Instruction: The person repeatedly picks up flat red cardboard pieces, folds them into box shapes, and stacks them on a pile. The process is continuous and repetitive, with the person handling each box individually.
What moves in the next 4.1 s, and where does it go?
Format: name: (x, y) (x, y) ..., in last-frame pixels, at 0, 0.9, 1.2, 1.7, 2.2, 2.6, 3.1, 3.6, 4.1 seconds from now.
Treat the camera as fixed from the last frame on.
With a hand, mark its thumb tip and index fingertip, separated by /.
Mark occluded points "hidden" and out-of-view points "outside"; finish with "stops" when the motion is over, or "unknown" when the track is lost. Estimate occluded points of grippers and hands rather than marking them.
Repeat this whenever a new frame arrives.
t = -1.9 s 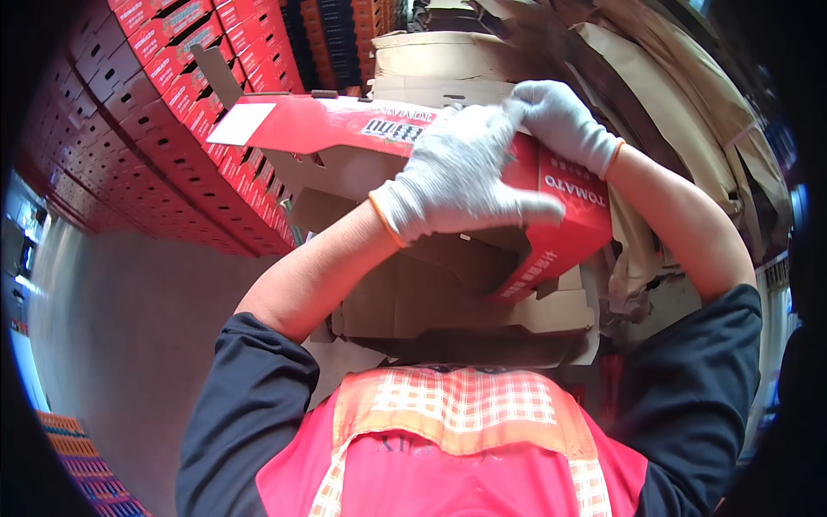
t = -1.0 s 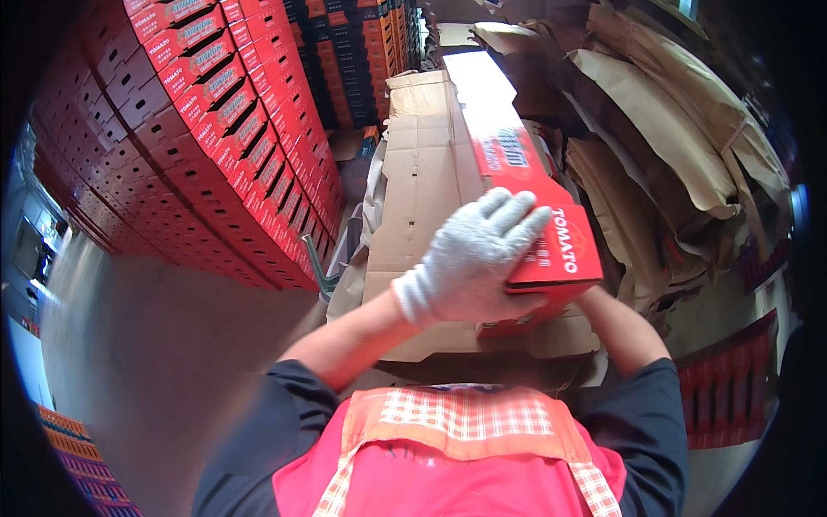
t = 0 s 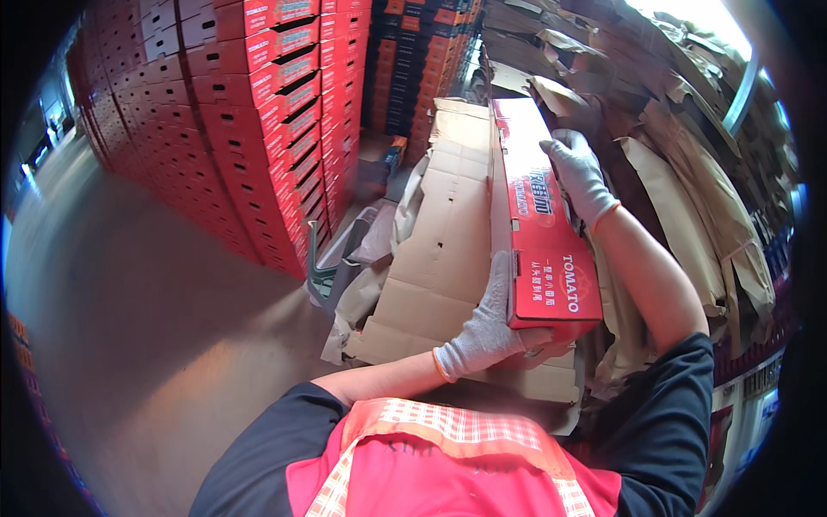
red cardboard tomato box: (536, 226) (491, 299) (508, 301) (500, 284) (549, 263) (505, 269) (490, 262) (475, 262) (509, 250)
left hand: (551, 338)/(514, 251) (406, 314)/(426, 298) (439, 337)/(431, 305) (417, 285)/(425, 252) (442, 309)/(456, 313) (512, 370)/(520, 325) (570, 323)/(553, 251) (591, 302)/(584, 212) (372, 319)/(407, 240)
right hand: (543, 135)/(542, 136) (523, 380)/(526, 336) (554, 346)/(566, 328) (545, 350)/(561, 310) (620, 269)/(609, 233) (569, 218)/(573, 194) (608, 244)/(614, 257) (562, 219)/(564, 225) (604, 251)/(593, 238)

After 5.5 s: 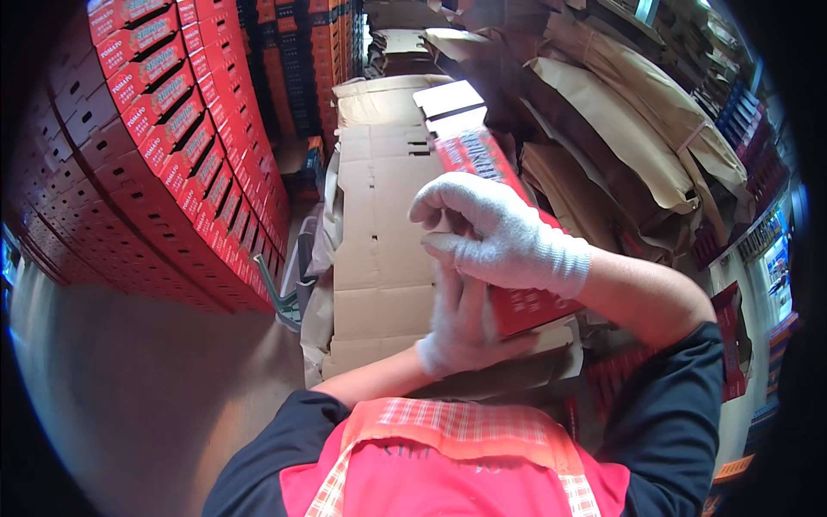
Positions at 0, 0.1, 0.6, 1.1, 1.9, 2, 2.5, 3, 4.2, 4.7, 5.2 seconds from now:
red cardboard tomato box: (498, 207) (456, 217) (425, 250) (673, 384) (549, 435) (549, 434) (546, 437) (563, 432) hidden hidden hidden
red cardboard tomato box: (401, 239) (401, 239) (401, 239) (401, 239) (401, 239) (401, 239) (401, 239) (401, 239) (443, 233) (466, 230) (484, 237)
left hand: (524, 335)/(501, 267) (464, 352)/(440, 300) (348, 373)/(315, 326) (471, 459)/(498, 451) (487, 461)/(492, 459) (490, 462)/(492, 460) (487, 466)/(490, 464) (495, 483)/(509, 470) (372, 271)/(334, 257) (361, 258)/(359, 249) (346, 319)/(371, 304)
right hand: (428, 245)/(423, 218) (433, 247)/(426, 219) (455, 333)/(436, 294) (622, 461)/(663, 435) (515, 468)/(530, 456) (513, 468)/(529, 456) (509, 472)/(523, 460) (512, 454)/(518, 446) (513, 237)/(538, 227) (516, 253)/(515, 242) (563, 263)/(552, 251)

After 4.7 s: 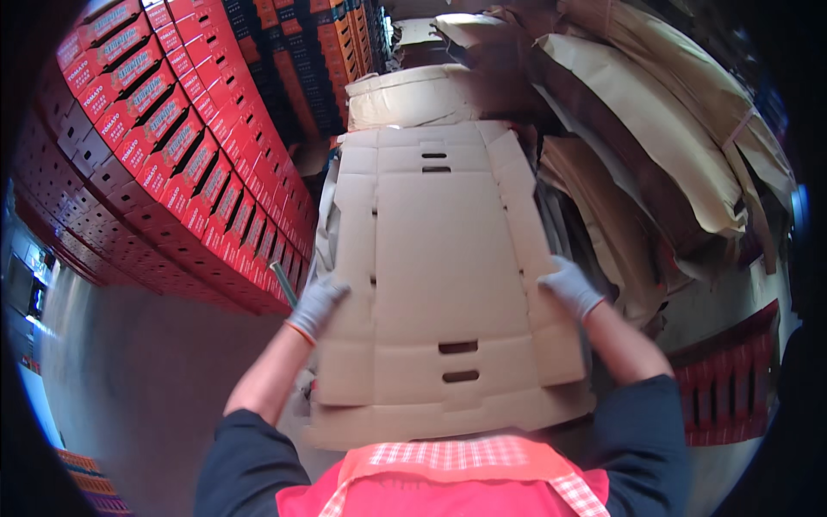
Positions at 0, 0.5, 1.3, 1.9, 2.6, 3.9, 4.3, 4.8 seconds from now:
red cardboard tomato box: (450, 258) (446, 270) (433, 321) (445, 254) (359, 261) (355, 265) (409, 239) (486, 242)
left hand: (353, 278)/(356, 266) (335, 342)/(358, 329) (382, 442)/(375, 437) (355, 298)/(352, 269) (472, 414)/(446, 320) (430, 217)/(401, 120) (324, 451)/(304, 343) (473, 388)/(493, 304)
right hand: (528, 273)/(530, 257) (582, 287)/(569, 274) (507, 450)/(496, 435) (527, 272)/(515, 256) (451, 177)/(470, 143) (411, 229)/(415, 179) (536, 209)/(527, 196) (581, 224)/(570, 213)

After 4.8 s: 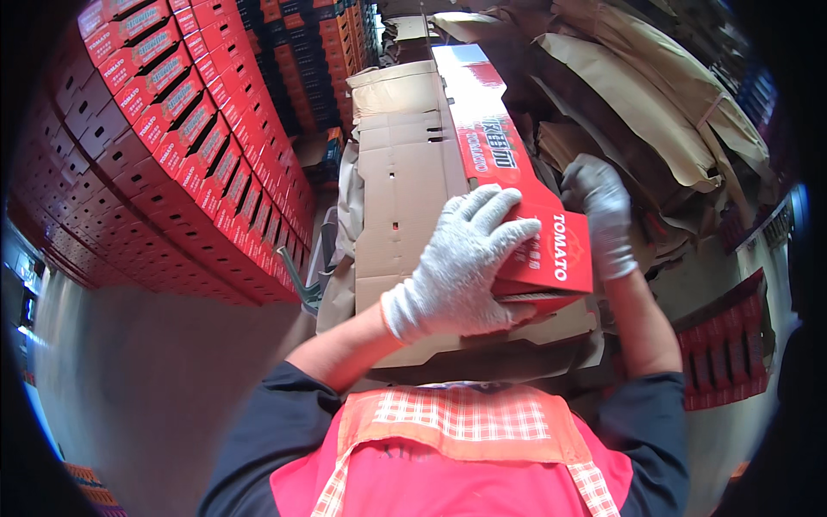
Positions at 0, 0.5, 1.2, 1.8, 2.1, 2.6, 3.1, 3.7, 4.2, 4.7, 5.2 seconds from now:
red cardboard tomato box: (510, 194) (481, 184) (468, 187) (455, 259) (470, 245) (467, 272) (480, 227) (426, 224) (418, 222) (412, 233) (455, 212)
left hand: (520, 306)/(536, 222) (553, 302)/(449, 190) (513, 311)/(449, 220) (358, 295)/(383, 264) (421, 257)/(411, 249) (360, 364)/(382, 353) (392, 266)/(388, 252) (501, 346)/(489, 282) (533, 270)/(495, 194) (517, 210)/(483, 118) (383, 398)/(334, 282)
right hand: (583, 181)/(573, 173) (496, 228)/(524, 216) (423, 117)/(429, 126) (548, 293)/(530, 273) (525, 272)/(532, 238) (560, 370)/(537, 348) (558, 240)/(546, 219) (489, 132)/(496, 111) (551, 163)/(566, 176) (486, 169)/(496, 156) (563, 205)/(551, 208)

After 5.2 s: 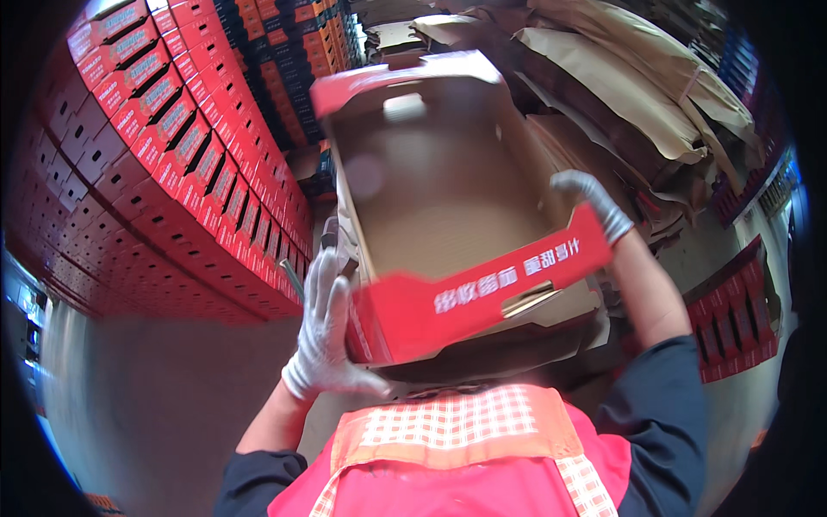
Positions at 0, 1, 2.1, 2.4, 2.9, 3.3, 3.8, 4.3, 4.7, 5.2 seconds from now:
red cardboard tomato box: (452, 207) (538, 197) (461, 223) (600, 248) (588, 420) (572, 420) (574, 428) (570, 421) stops
red cardboard tomato box: (517, 323) (517, 323) (517, 323) (517, 323) (517, 323) (517, 323) (517, 323) (517, 323) (456, 225) (441, 215)
left hand: (400, 388)/(346, 275) (593, 314)/(501, 198) (371, 342)/(355, 307) (420, 383)/(425, 354) (528, 463)/(539, 457) (528, 453)/(544, 444) (528, 454)/(537, 451) (535, 454)/(544, 440) (374, 252)/(349, 240) (342, 243)/(354, 239)
right hand: (556, 190)/(544, 194) (536, 234)/(557, 215) (480, 337)/(465, 292) (576, 373)/(604, 343) (577, 457)/(601, 438) (563, 450)/(582, 436) (553, 447)/(572, 435) (561, 417)/(563, 407) (527, 221)/(552, 199) (552, 224)/(544, 231)

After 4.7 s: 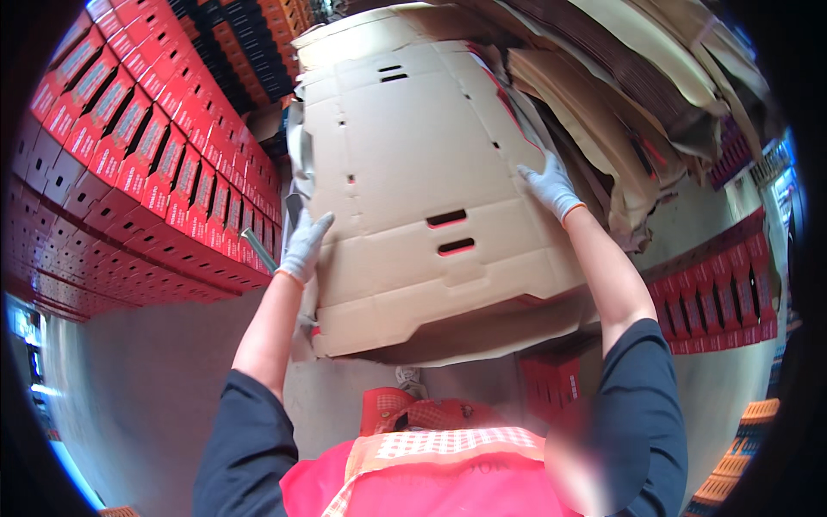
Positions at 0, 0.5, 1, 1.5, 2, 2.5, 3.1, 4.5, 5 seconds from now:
red cardboard tomato box: (424, 174) (418, 182) (423, 179) (428, 185) (414, 184) (437, 150) (366, 154) (395, 138) (476, 110)
left hand: (332, 213)/(304, 201) (289, 208)/(307, 200) (311, 242)/(308, 211) (354, 227)/(338, 227) (351, 265)/(338, 247) (351, 257)/(349, 234) (500, 247)/(451, 125) (380, 338)/(335, 177) (520, 251)/(557, 127)
right hand: (515, 168)/(544, 143) (546, 172)/(536, 180) (536, 188)/(527, 162) (526, 196)/(526, 178) (511, 248)/(498, 212) (547, 134)/(517, 100) (422, 41)/(434, 21) (483, 56)/(464, 17) (539, 101)/(528, 108)

